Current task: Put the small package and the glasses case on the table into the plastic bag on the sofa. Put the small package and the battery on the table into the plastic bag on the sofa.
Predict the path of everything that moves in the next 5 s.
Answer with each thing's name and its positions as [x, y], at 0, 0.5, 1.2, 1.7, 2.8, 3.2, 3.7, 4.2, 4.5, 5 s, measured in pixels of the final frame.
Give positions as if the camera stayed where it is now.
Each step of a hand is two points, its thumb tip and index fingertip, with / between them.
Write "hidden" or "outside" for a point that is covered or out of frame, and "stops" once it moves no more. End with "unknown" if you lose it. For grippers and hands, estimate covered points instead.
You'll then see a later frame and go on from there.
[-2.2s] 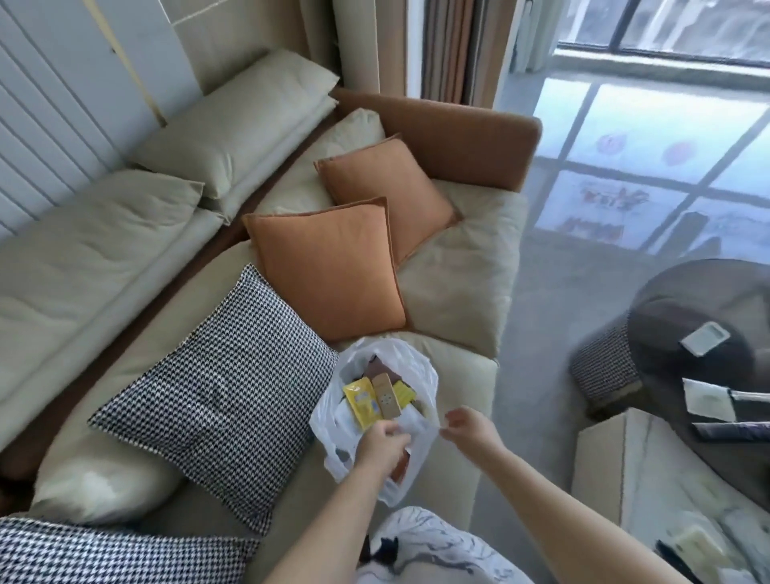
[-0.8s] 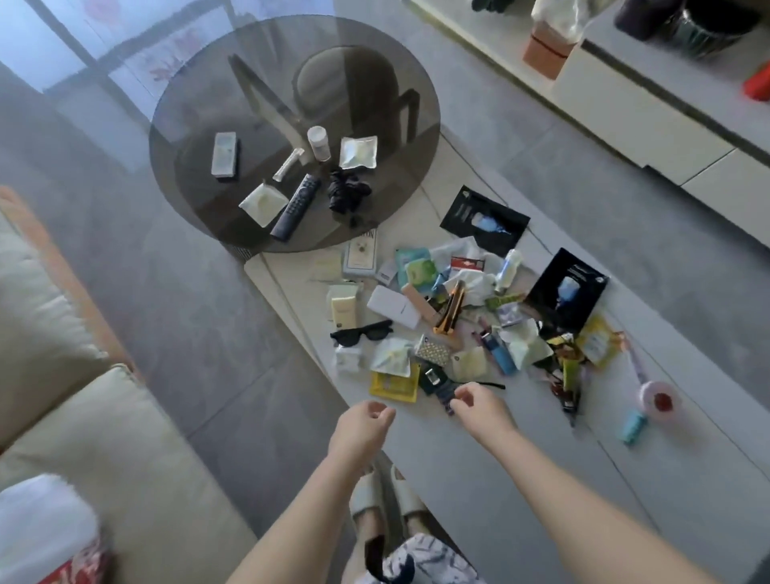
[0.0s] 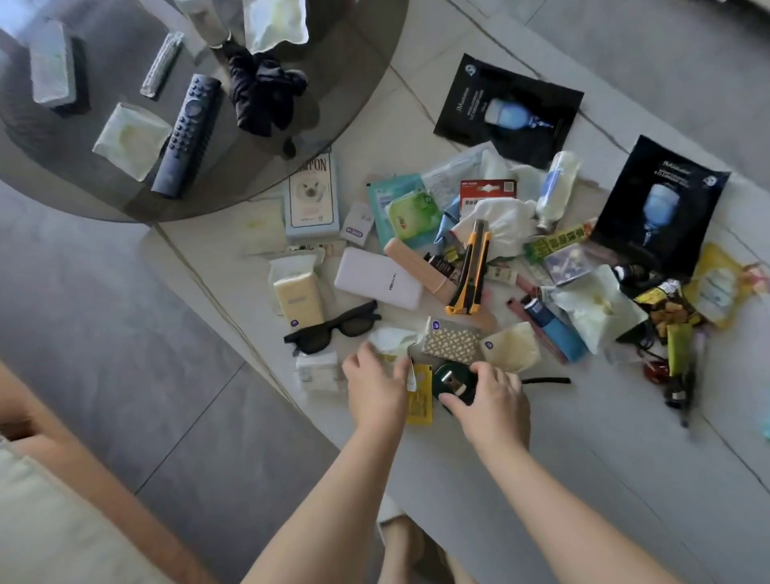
white sachet: [395, 347] [402, 358] [400, 387] [421, 377] outside outside outside outside outside outside
flat yellow packet: [419, 397] [419, 397] [434, 382] [428, 357] outside hidden outside outside outside outside
dark green tape measure: [454, 382] [461, 382] [473, 408] [469, 385] outside hidden outside outside outside hidden
left hand: [403, 353]/[367, 341] [400, 356]/[370, 365] [398, 393]/[359, 389] [412, 383]/[379, 369] outside unknown
right hand: [442, 386]/[473, 363] [446, 384]/[482, 371] [455, 413]/[480, 401] [454, 383]/[470, 375] outside unknown

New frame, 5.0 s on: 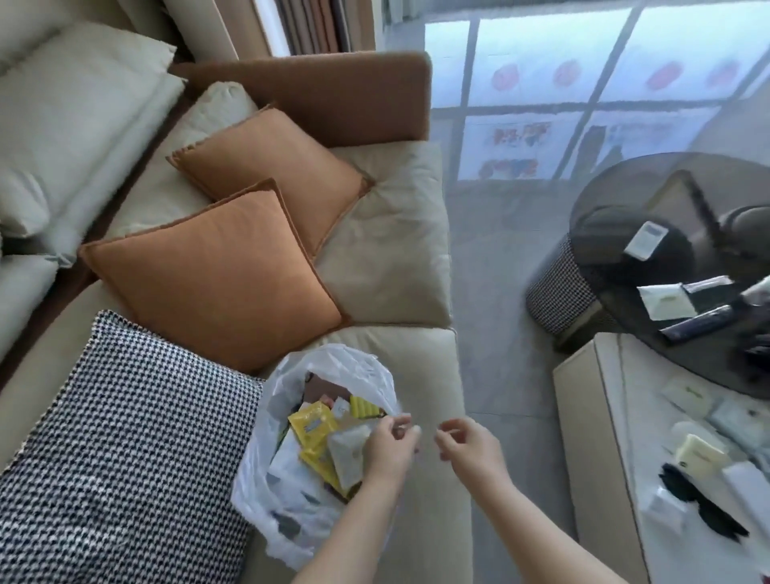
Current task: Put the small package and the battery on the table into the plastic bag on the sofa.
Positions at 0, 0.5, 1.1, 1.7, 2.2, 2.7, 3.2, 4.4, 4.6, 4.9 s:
small red box: outside outside outside outside outside outside outside outside [696, 561] outside
patterned tissue pack: outside outside outside outside outside outside outside outside [684, 529] [450, 539]
cream tissue pack: outside outside outside outside outside outside outside outside outside [552, 495]
left hand: [415, 430]/[411, 420] [648, 536]/[636, 529] outside outside outside outside outside outside [755, 571]/[759, 580] outside/[460, 577]
right hand: [437, 434]/[435, 430] [681, 556]/[671, 547] outside outside outside outside outside outside outside [635, 565]/[633, 569]

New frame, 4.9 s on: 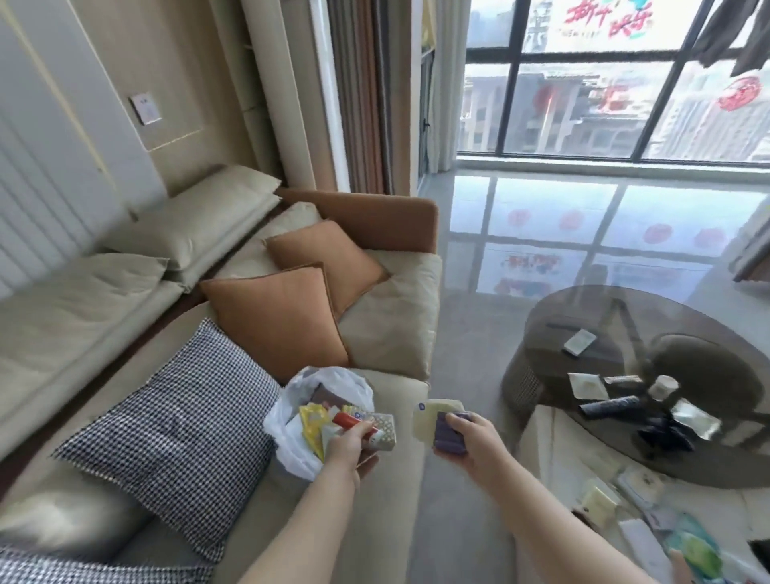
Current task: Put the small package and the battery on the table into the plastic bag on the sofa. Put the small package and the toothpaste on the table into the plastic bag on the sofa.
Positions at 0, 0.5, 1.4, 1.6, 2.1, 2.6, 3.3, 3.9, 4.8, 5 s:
purple battery pack: [451, 434] [353, 414] hidden hidden hidden hidden hidden hidden hidden hidden
small red box: [349, 423] [273, 421] hidden hidden hidden hidden hidden hidden hidden hidden
patterned tissue pack: [377, 431] [319, 430] [320, 419] [334, 416] [334, 416] hidden hidden hidden hidden hidden
cream tissue pack: [431, 418] [357, 403] [328, 405] [328, 396] stops
left hand: [375, 422]/[373, 426] [298, 421]/[295, 426] [307, 398]/[290, 405] [310, 389]/[300, 393] [370, 393]/[367, 397] [524, 498]/[512, 494] outside outside outside outside
right hand: [445, 421]/[441, 418] [353, 411]/[352, 405] [333, 380]/[329, 374] [332, 376]/[331, 373] [394, 402]/[396, 398] [571, 523]/[567, 523] outside outside outside outside

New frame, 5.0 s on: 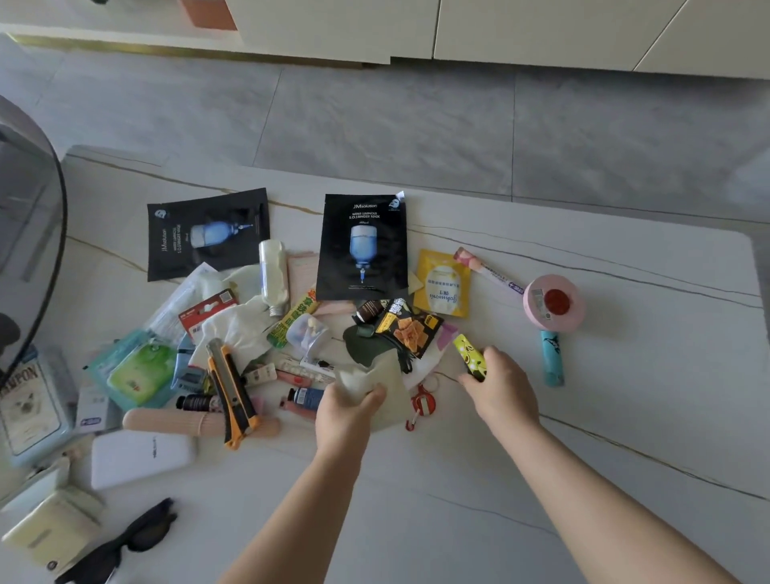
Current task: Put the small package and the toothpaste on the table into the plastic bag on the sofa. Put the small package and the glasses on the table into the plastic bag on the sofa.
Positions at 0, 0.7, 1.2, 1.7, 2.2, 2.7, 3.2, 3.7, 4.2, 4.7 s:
white sachet: [375, 388] [415, 324] [409, 369] [255, 579] hidden hidden hidden hidden hidden hidden
yellow-green tube with pen: [470, 356] [500, 358] [508, 383] [402, 536] hidden hidden hidden hidden hidden hidden
black and yellow snack packet: [408, 328] [399, 364] [307, 511] outside hidden hidden hidden hidden hidden hidden
left hand: [381, 386]/[361, 385] [420, 315]/[388, 310] [417, 364]/[399, 358] [257, 558]/[223, 532] unknown
right hand: [464, 369]/[480, 370] [476, 359]/[476, 362] [480, 393]/[482, 390] [355, 549]/[358, 532] unknown

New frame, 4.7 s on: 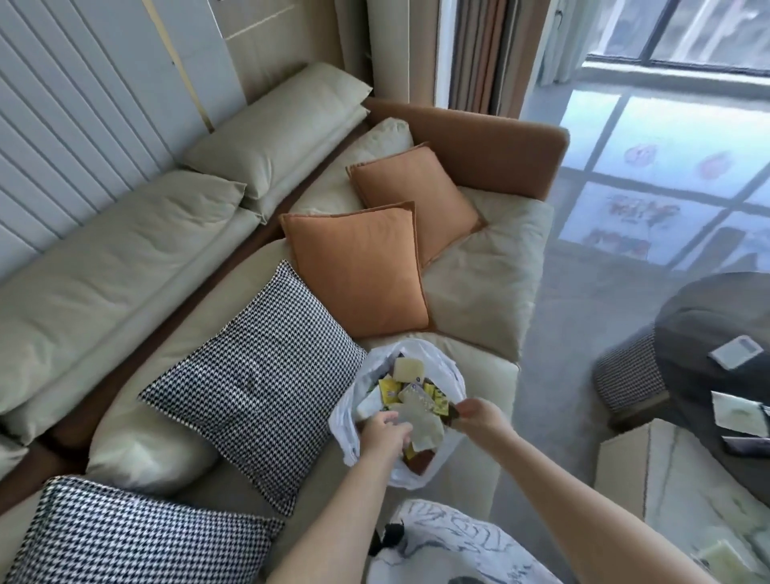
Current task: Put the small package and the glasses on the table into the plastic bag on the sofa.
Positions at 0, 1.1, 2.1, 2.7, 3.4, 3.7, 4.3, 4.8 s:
black sunglasses: outside outside outside outside outside outside [689, 562] [499, 436]
small clear plastic packet: outside outside outside outside [723, 577] outside [628, 536] [450, 428]
yellow tissue pack: [725, 561] [725, 561] [725, 561] [725, 561] [716, 559] outside [630, 557] [452, 444]
left hand: [407, 429]/[399, 415] outside outside/[657, 562] outside/[695, 580] outside/[713, 562] outside [638, 539]/[638, 537] [454, 426]/[452, 426]
right hand: [453, 425]/[453, 412] outside outside outside outside outside [709, 572]/[708, 578] [510, 444]/[504, 447]

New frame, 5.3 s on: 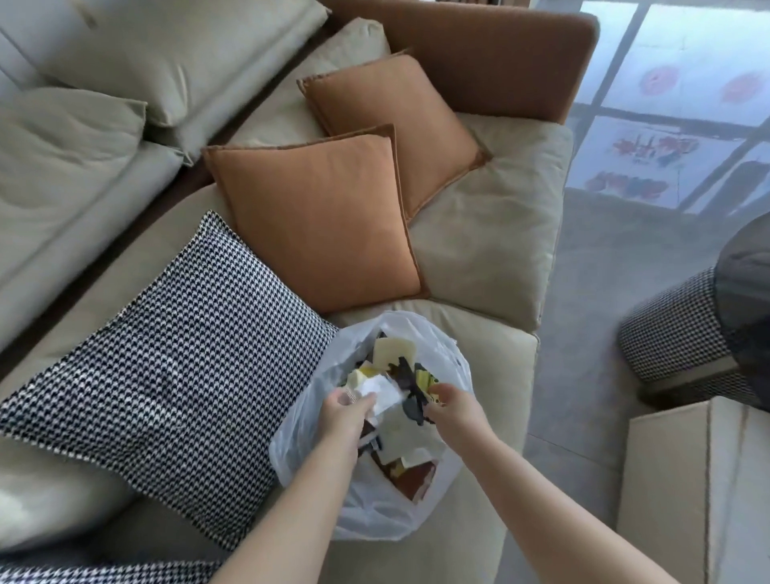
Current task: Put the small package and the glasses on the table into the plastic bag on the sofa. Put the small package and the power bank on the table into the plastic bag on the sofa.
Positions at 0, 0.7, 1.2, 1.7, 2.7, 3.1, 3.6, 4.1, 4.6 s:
black sunglasses: [411, 390] [448, 395] stops
small clear plastic packet: [381, 391] [392, 372] stops
yellow tissue pack: [360, 384] [368, 398] stops
white sachet: outside outside outside outside outside outside outside outside [733, 523]
left hand: [373, 391]/[347, 386] [551, 443]/[535, 428] outside outside outside outside outside outside [721, 525]/[717, 526]
right hand: [432, 402]/[429, 380] [598, 458]/[590, 435] outside outside outside outside outside outside outside

